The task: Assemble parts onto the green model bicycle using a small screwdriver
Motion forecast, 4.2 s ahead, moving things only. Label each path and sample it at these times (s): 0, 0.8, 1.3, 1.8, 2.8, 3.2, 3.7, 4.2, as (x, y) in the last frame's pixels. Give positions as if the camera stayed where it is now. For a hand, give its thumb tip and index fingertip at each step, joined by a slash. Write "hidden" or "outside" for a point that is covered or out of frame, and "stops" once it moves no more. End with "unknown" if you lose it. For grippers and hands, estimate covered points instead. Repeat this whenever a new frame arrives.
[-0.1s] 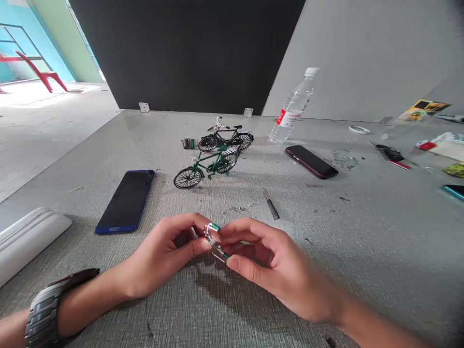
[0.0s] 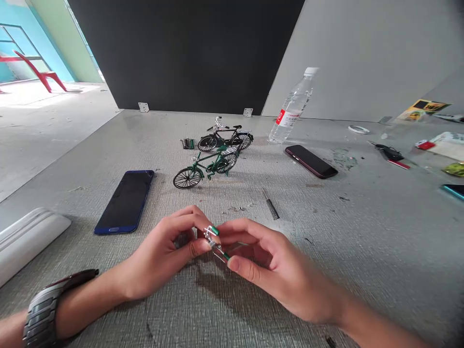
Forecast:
silver handlebar with green grips: (213, 242) (216, 244) (215, 244) (216, 245) (215, 238) (220, 241) (220, 242) (231, 243)
left hand: (213, 239)/(214, 246) (215, 243)/(219, 249) (215, 242)/(217, 250) (215, 243)/(216, 254) (221, 245)/(214, 243) (220, 234)/(219, 242) (218, 233)/(222, 223) (222, 234)/(215, 233)
right hand: (226, 261)/(214, 233) (222, 258)/(225, 244) (220, 254)/(243, 250) (219, 255)/(252, 251) (223, 251)/(238, 246) (226, 256)/(235, 247) (228, 265)/(236, 251) (238, 246)/(233, 241)

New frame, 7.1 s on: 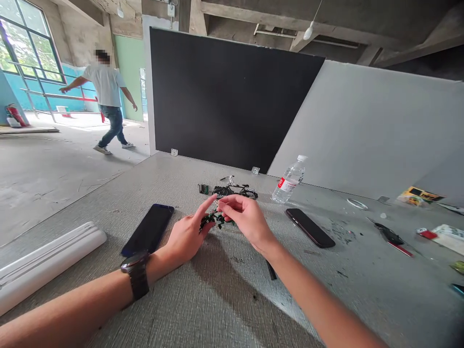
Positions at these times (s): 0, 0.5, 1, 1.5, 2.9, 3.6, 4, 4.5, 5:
left hand: (211, 222)/(210, 196) (212, 223)/(214, 199) (212, 222)/(216, 202) (213, 223)/(217, 204) (211, 223)/(213, 203) (212, 224)/(214, 204) (212, 223)/(214, 205) stops
right hand: (218, 202)/(217, 204) (221, 203)/(225, 205) (220, 207)/(224, 206) (221, 205)/(223, 205) (308, 241)/(311, 231) (303, 237)/(307, 225) (274, 249)/(273, 233) (268, 248)/(266, 239) (265, 249)/(262, 240)

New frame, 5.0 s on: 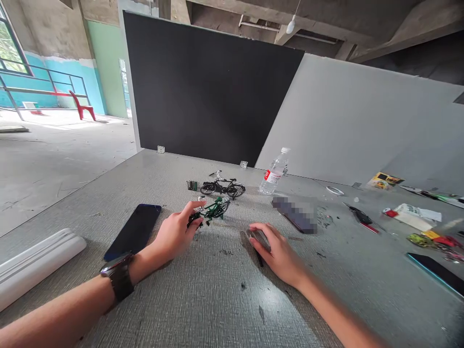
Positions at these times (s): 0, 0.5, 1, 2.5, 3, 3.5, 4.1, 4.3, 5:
right hand: (252, 238)/(250, 230) (247, 199)/(246, 192) (200, 174)/(201, 170) (240, 183)/(240, 178) (240, 184)/(240, 179) (238, 184)/(238, 178) (217, 159)/(218, 157) (212, 163)/(213, 165) (224, 158)/(224, 158)

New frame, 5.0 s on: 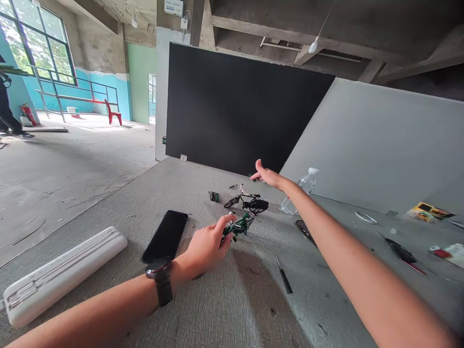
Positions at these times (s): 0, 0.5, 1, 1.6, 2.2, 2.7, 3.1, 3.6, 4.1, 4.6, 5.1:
silver handlebar with green grips: (231, 216) (230, 216) (231, 220) (230, 224) (232, 229) (234, 229) (235, 230) (236, 234) (235, 232) (237, 222) (247, 213)
green model bicycle: (238, 227) (238, 228) (240, 230) (240, 230) (243, 238) (245, 243) (244, 243) (246, 245) (247, 246) (247, 238) (252, 231)
green miniature pannier bag: (256, 179) (248, 247) (248, 309) (248, 329) (273, 262) (271, 241) (263, 244) (265, 247) (268, 250) (270, 246) (274, 239)
left hand: (228, 234)/(232, 218) (229, 235)/(232, 218) (232, 237)/(233, 219) (231, 235)/(234, 221) (232, 240)/(237, 228) (233, 239)/(237, 226) (233, 241)/(238, 229) (234, 243)/(239, 232) (234, 241)/(238, 229) (231, 235)/(232, 218) (234, 240)/(237, 226)
right hand: (250, 175)/(249, 175) (290, 309)/(250, 261) (261, 321)/(248, 310) (255, 332)/(239, 321) (281, 268)/(271, 259) (274, 243)/(265, 237) (272, 245)/(263, 240) (265, 258)/(262, 236) (261, 256)/(264, 247) (266, 249)/(267, 243) (272, 242)/(273, 233)

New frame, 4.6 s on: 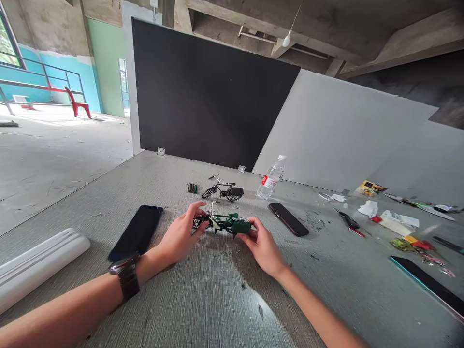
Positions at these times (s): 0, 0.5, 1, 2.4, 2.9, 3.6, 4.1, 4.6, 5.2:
silver handlebar with green grips: (212, 208) (223, 199) (223, 199) (223, 198) (223, 199) (221, 198) (222, 198) (219, 198) (212, 212)
green model bicycle: (221, 222) (228, 216) (227, 216) (226, 214) (226, 214) (226, 215) (226, 214) (224, 215) (220, 221)
blue smartphone: (137, 232) (137, 232) (137, 232) (133, 243) (139, 245) (146, 248) (150, 250) (151, 259) (151, 258)
left hand: (205, 221)/(205, 205) (208, 225)/(211, 212) (207, 224)/(209, 214) (162, 223)/(163, 216) unknown
right hand: (238, 230)/(240, 225) (245, 224)/(246, 216) (245, 227)/(249, 215) (244, 227)/(247, 216) (243, 228)/(246, 217) stops

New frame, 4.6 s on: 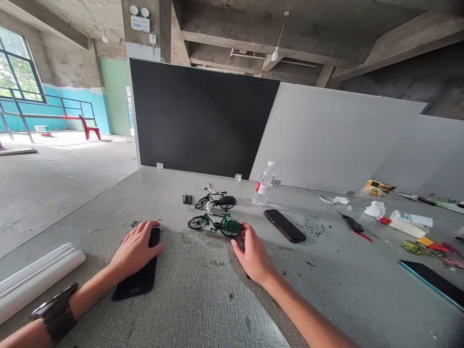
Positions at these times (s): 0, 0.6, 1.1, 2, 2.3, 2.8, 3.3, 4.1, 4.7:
silver handlebar with green grips: (208, 207) (202, 221) (199, 270) (197, 247) (202, 226) (201, 223) (200, 223) (201, 217) (201, 217)
green model bicycle: (214, 223) (210, 230) (202, 250) (207, 242) (212, 234) stops
green miniature pannier bag: (233, 228) (229, 235) (227, 243) (222, 260) stops
blue smartphone: (139, 269) (139, 267) (139, 257) stops
left hand: (159, 242)/(160, 226) (159, 240)/(159, 227) (165, 246)/(174, 233) (181, 242)/(189, 238) (190, 231)/(195, 233) (189, 232)/(194, 233) (188, 229)/(193, 226) (187, 228)/(192, 225) (186, 226)/(189, 220)
right hand: (231, 237)/(234, 226) (231, 238)/(234, 227) (236, 245)/(223, 233) (228, 242)/(223, 236) (230, 237)/(230, 231) (230, 237)/(230, 231) (229, 237)/(228, 229) (229, 237)/(228, 228) (230, 236)/(230, 225)

